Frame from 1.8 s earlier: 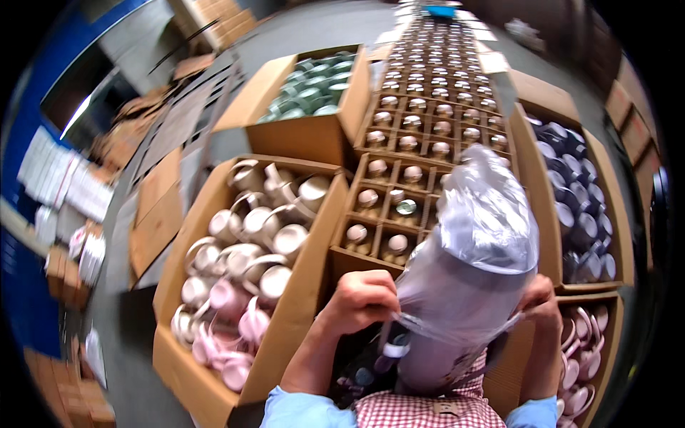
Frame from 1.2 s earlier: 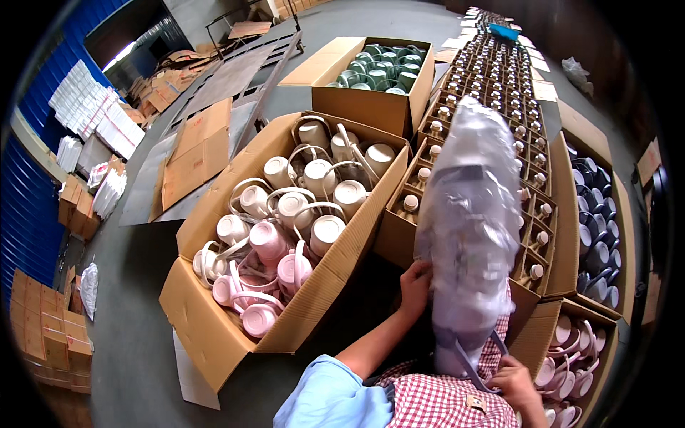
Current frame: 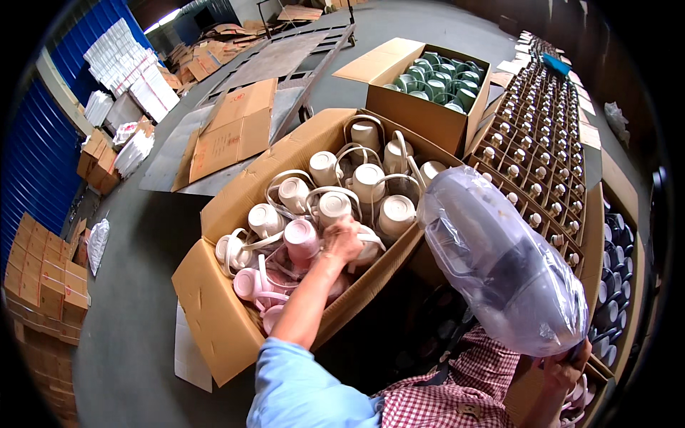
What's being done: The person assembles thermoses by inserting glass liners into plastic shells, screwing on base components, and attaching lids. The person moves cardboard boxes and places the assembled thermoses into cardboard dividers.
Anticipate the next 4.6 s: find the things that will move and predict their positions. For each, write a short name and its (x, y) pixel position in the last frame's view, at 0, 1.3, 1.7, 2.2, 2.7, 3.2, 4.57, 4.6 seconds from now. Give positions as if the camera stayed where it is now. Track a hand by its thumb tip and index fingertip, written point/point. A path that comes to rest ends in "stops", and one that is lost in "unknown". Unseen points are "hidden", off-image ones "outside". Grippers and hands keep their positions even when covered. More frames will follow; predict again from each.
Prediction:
purple thermos: (505, 265) (450, 234) (402, 232) (348, 196) (365, 244) stops
clear plastic bag: (495, 251) (430, 227) (371, 235) (344, 221) (353, 237) (347, 241) stops
white thermos with gray trim: (364, 247) (255, 230) stops
crumpled clear plastic bag: hidden (336, 224) (363, 305) (338, 325) (366, 301) stops
cream thermos shell with handle: (335, 208) (335, 208) (335, 208) (335, 208) (335, 208) (336, 211) (509, 310) (507, 311)
left hand: (359, 233)/(359, 229) (316, 261)/(276, 242) (402, 351)/(403, 348) (337, 379)/(338, 357) (304, 243)/(300, 232) (337, 200)/(332, 172) (448, 403)/(450, 393) (426, 385)/(429, 382)
right hand: (549, 374)/(579, 330) (531, 327)/(535, 291) (515, 247)/(495, 214) (339, 101)/(330, 113) (357, 222)/(361, 233) (438, 258)/(433, 257) (547, 217)/(543, 224) (543, 219)/(542, 224)

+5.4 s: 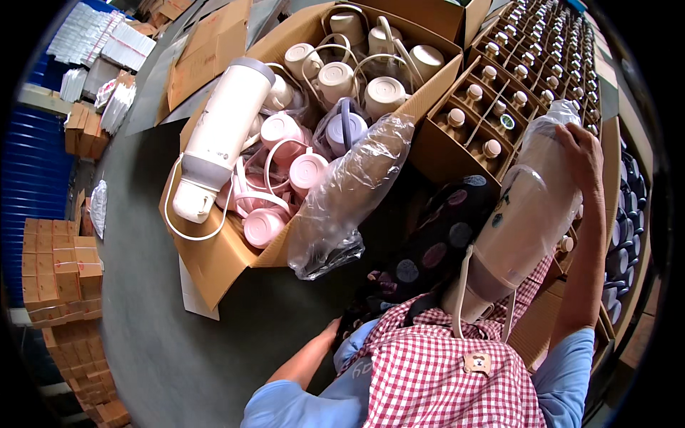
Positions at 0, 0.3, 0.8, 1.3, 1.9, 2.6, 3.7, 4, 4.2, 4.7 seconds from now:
cream thermos shell with handle: (514, 227) (514, 223) (515, 231) (524, 231) (518, 229) (504, 220) (541, 192) (534, 194) (540, 191) (534, 201)
thin clear plastic bag: (546, 160) (545, 157) (547, 166) (569, 166) hidden (595, 156) stops
gray round thermos base: (548, 131) (551, 129) (553, 133) (567, 144) (560, 139) (548, 138) (548, 126) (538, 123) (536, 115) (456, 58)
left hand: (349, 309)/(353, 322) (349, 310)/(359, 322) (344, 299)/(347, 321) (359, 296)/(366, 292) (493, 266)/(482, 250) (471, 242)/(473, 222) (461, 35)/(496, 41) (400, 64)/(453, 23) (505, 101)/(506, 80) (439, 45)/(433, 35)
right hand: (559, 127)/(563, 134) (562, 127)/(566, 134) (566, 133)/(569, 137) (584, 132)/(580, 141) unknown

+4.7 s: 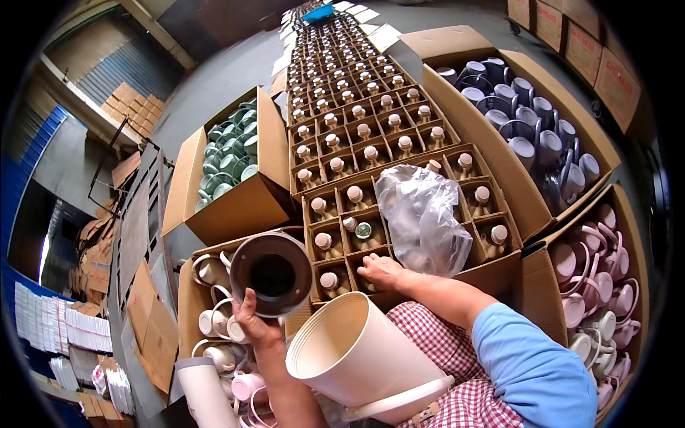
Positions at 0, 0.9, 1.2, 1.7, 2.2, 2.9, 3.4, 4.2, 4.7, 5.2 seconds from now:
cream thermos shell with handle: (369, 362) (369, 362) (369, 362) (369, 362) (369, 362) (389, 361) (388, 365) (406, 354) (385, 364) (401, 355)
gray round thermos base: (271, 274) (235, 336) (229, 331) (250, 281) (264, 287) (358, 296) (352, 302) (379, 275) (358, 306) (383, 281)
silver glass liner: (370, 278) (336, 250) (365, 310) (360, 318) (372, 321) hidden hidden hidden hidden hidden
left hand: (250, 292)/(246, 271) (249, 301)/(285, 286) (251, 323)/(292, 306) (214, 310)/(217, 283) (216, 336)/(222, 301) (362, 342)/(343, 314) (339, 347)/(333, 312) (391, 316)/(378, 286) (330, 347)/(340, 319) (391, 322)/(367, 302)
right hand: (375, 280)/(364, 272) (343, 170)/(303, 173) (368, 305)/(326, 288) (351, 347)/(348, 310) (383, 330)/(350, 317) (361, 253)/(358, 268) (373, 221)/(340, 245) (395, 207)/(324, 242) (418, 239)/(336, 256) (400, 207)/(332, 239)

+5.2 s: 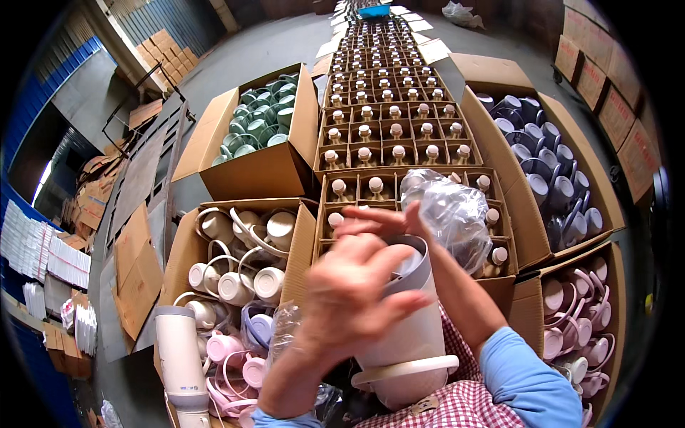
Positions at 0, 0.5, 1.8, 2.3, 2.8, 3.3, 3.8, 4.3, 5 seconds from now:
cream thermos shell with handle: (401, 337) (393, 339) (407, 381) (385, 338) (397, 347) (394, 341) (392, 292) (571, 236) (600, 181)
thin clear plastic bag: (449, 216) (449, 216) (449, 216) (449, 216) (449, 224) (419, 258) (367, 214) (604, 220) (593, 160)
gray round thermos base: (398, 263) (389, 273) (367, 375) (352, 278) (377, 288) (381, 284) hidden hidden hidden
left hand: (409, 295)/(387, 275) (396, 289)/(385, 271) (309, 315)/(343, 319) (327, 329)/(340, 320) (371, 250)/(366, 238) (322, 323)/(322, 320) (344, 301)/(359, 280) (535, 264)/(530, 272) (541, 214)/(536, 179)
right hand: (432, 196)/(359, 213) (423, 217)/(374, 264) (386, 370)/(368, 374) (451, 253)/(447, 246) (395, 220)/(389, 222) (464, 357)/(450, 349) (482, 400)/(475, 396) (544, 346)/(543, 340) unknown

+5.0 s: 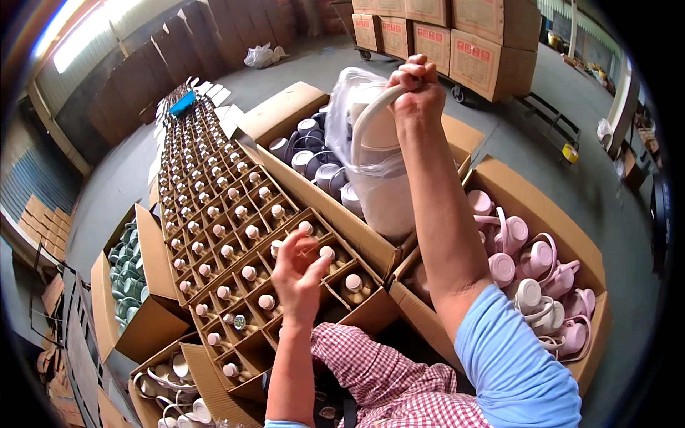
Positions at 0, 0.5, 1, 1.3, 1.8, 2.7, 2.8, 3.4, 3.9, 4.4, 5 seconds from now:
cream thermos shell with handle: (382, 160) (392, 225) (390, 227) (390, 227) (390, 227) hidden hidden hidden hidden hidden hidden
thin clear plastic bag: (366, 144) (383, 212) (376, 212) (376, 212) (376, 212) hidden hidden hidden hidden hidden hidden
purple thermos shell with handle: (420, 194) (420, 194) (415, 194) (404, 168) (294, 337) (309, 383) (308, 384) (252, 415) stops
transparent plastic bag: hidden hidden hidden (401, 201) (260, 287) (369, 260) stops
purple round thermos base: hidden hidden hidden hidden (228, 236) (256, 331) (259, 332) (200, 385) (155, 352) (179, 352) (200, 350)
left hand: (325, 253)/(301, 226) (375, 226)/(364, 197) (338, 283)/(332, 268) (321, 269)/(324, 263) (274, 302)/(290, 288) (266, 367)/(273, 352) (258, 364)/(267, 348) (187, 410)/(196, 380) (137, 353)/(146, 349) (159, 348)/(169, 349) (191, 346)/(186, 340)
right hand: (432, 58)/(419, 61) (408, 207)/(400, 206) (403, 188)/(419, 183) (410, 143)/(413, 152) (382, 418)/(373, 399) (335, 250)/(316, 237) (245, 345)/(225, 321) (195, 342)/(201, 366) (166, 363)/(154, 330) (186, 356)/(175, 331) (220, 355)/(194, 354)

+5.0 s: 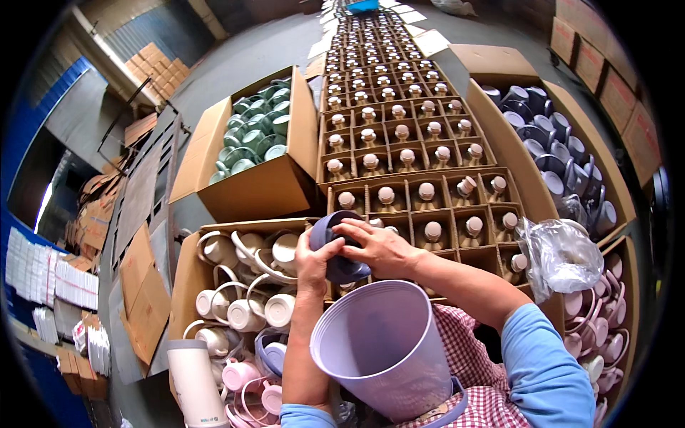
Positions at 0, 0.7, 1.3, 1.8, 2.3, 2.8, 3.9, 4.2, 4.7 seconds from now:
purple thermos shell with handle: (385, 351) (385, 351) (385, 351) (385, 351) (385, 351) (385, 351) (414, 365) (413, 368) (431, 358)
purple round thermos base: (342, 246) (326, 244) (246, 293) (256, 330) (296, 250) (309, 286) (402, 316) (399, 330) (433, 293)
silver glass liner: (432, 234) (425, 226) (353, 229) (402, 322) (410, 338) (410, 335) hidden hidden hidden
left hand: (336, 237)/(325, 225) (319, 256)/(340, 242) (309, 255)/(323, 242) (322, 310)/(340, 319) (257, 274)/(269, 241) (306, 349)/(259, 300) (362, 379)/(374, 316) (357, 364)/(369, 340) (449, 330)/(424, 303)
right hand: (364, 264)/(336, 248) (428, 216)/(421, 195) (429, 165)/(399, 87) (412, 292)/(400, 278) (447, 342)/(390, 346) (421, 259)/(404, 248) (452, 213)/(420, 223) (462, 284)/(388, 265) (473, 196)/(389, 198)

